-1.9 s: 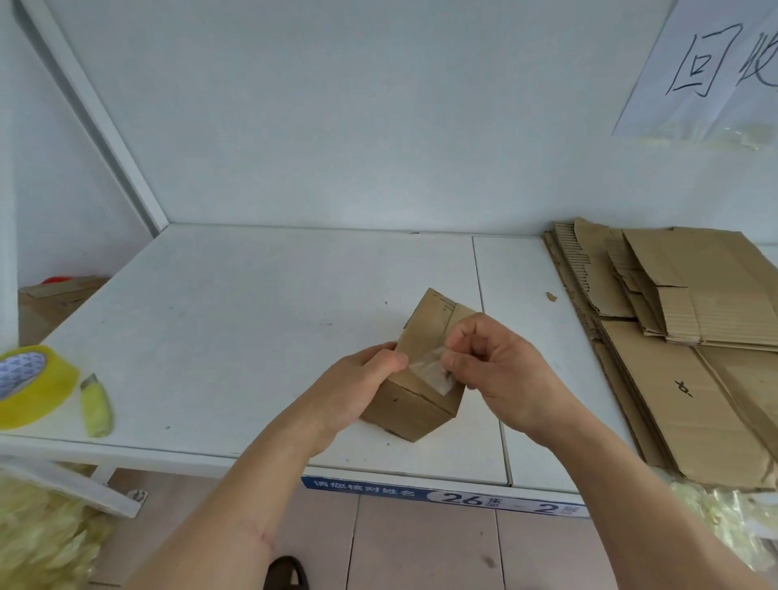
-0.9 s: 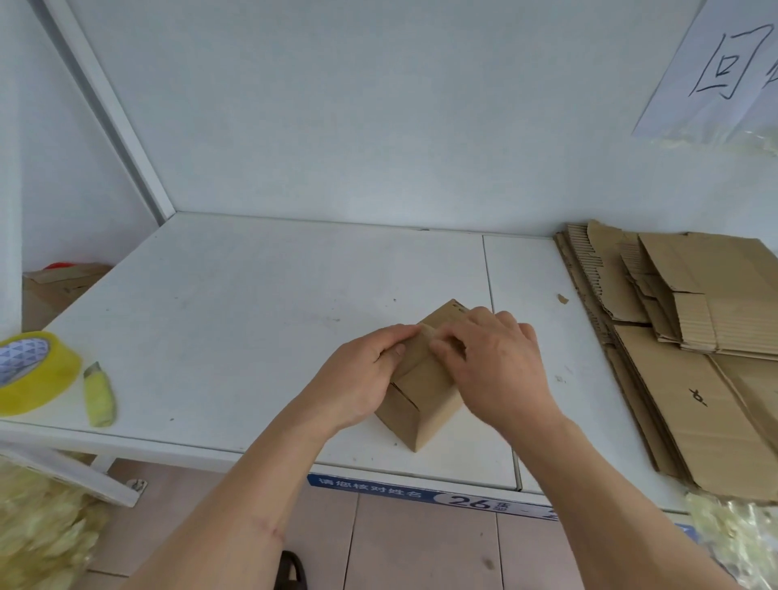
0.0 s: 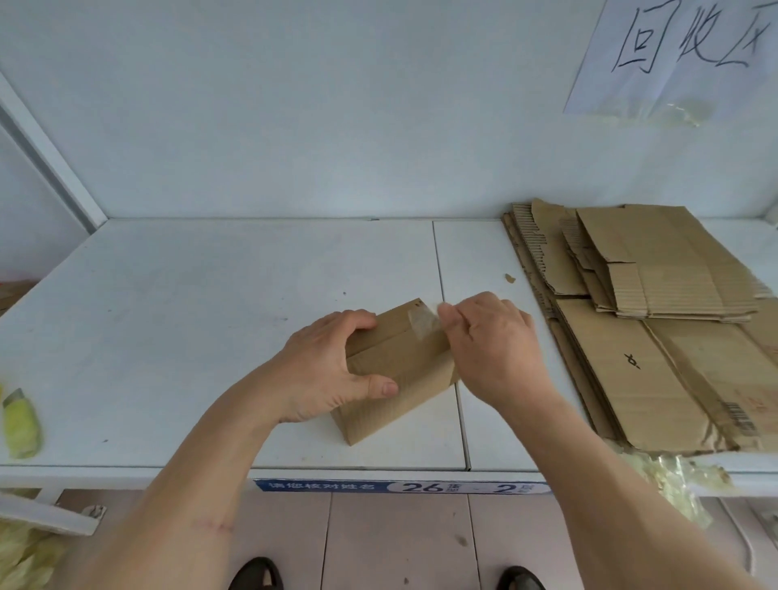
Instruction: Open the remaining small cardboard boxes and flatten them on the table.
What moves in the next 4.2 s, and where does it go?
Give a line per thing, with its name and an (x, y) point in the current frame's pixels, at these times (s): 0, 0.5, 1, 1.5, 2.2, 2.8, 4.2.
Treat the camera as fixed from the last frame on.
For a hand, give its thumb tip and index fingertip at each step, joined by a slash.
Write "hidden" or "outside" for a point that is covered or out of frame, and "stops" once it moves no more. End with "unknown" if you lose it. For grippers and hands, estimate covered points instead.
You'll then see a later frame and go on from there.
small brown cardboard box: (394, 371) (399, 370) (412, 368) (412, 369) (404, 372) (437, 391) (464, 406)
strip of clear packing tape: (424, 320) (456, 325) (436, 331) (478, 335) (442, 341) (519, 356) (525, 378)
left hand: (401, 389)/(378, 318) (393, 378)/(382, 314) (405, 373)/(395, 311) (401, 380)/(398, 311) (392, 386)/(392, 319) (425, 411)/(424, 333) (454, 423)/(451, 343)
right hand: (443, 303)/(445, 325) (471, 311)/(466, 333) (444, 316)/(445, 345) (496, 325)/(490, 319) (458, 329)/(441, 343) (535, 346)/(523, 347) (523, 385)/(525, 378)

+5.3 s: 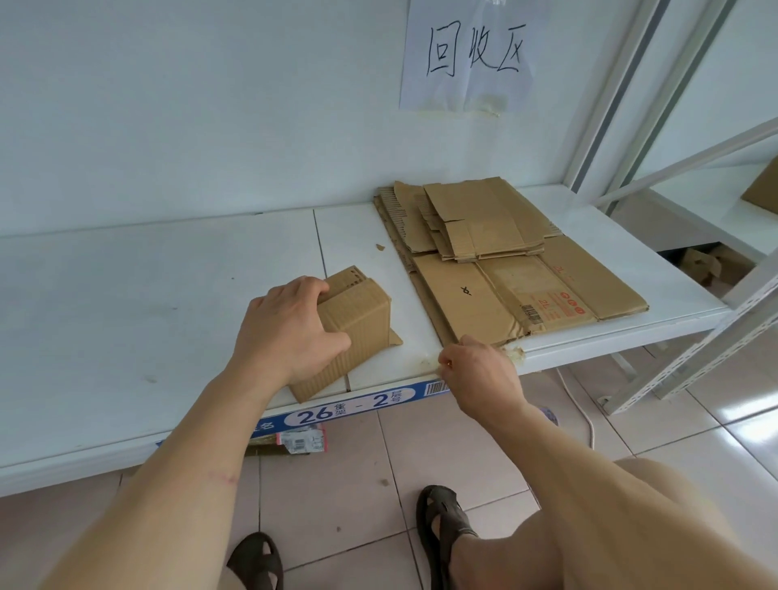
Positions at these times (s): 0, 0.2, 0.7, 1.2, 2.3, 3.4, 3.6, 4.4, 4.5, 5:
small brown cardboard box: (342, 332) (333, 330) (330, 335) (327, 338) (303, 310) (251, 324) (254, 328) (245, 335) (243, 334) (263, 345)
left hand: (343, 326)/(326, 274) (335, 322)/(315, 273) (335, 322)/(307, 280) (331, 283)/(300, 289) (265, 254)/(241, 293) (184, 269)/(211, 294) (187, 274)/(213, 300) (161, 298)/(192, 326) (162, 296)/(190, 327) (220, 301)/(197, 289)
right hand: (444, 361)/(444, 364) (422, 372)/(442, 377) (444, 359)/(442, 352) (397, 324)/(382, 319) (368, 267)/(340, 294) (264, 335)/(255, 290) (240, 364)/(235, 300) (287, 270)/(283, 304) (282, 274)/(278, 303) (291, 321)/(312, 297)

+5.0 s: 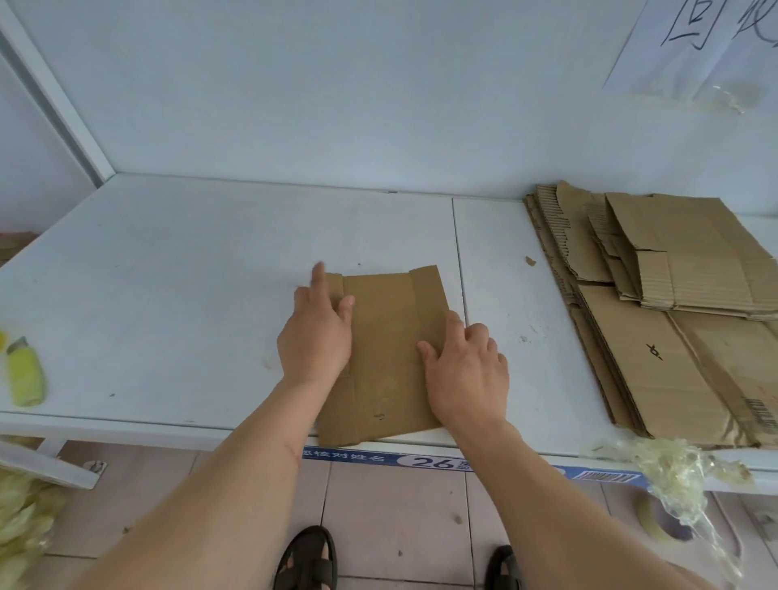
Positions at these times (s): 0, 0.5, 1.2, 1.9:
small brown cardboard box: (384, 355) (386, 354) (397, 358) (572, 264)
left hand: (349, 293)/(326, 273) (389, 296)/(367, 272) (364, 302)/(346, 288) (524, 235)/(511, 245)
right hand: (424, 338)/(450, 312) (382, 343)/(410, 309) (419, 356)/(472, 357) (622, 251)/(640, 267)

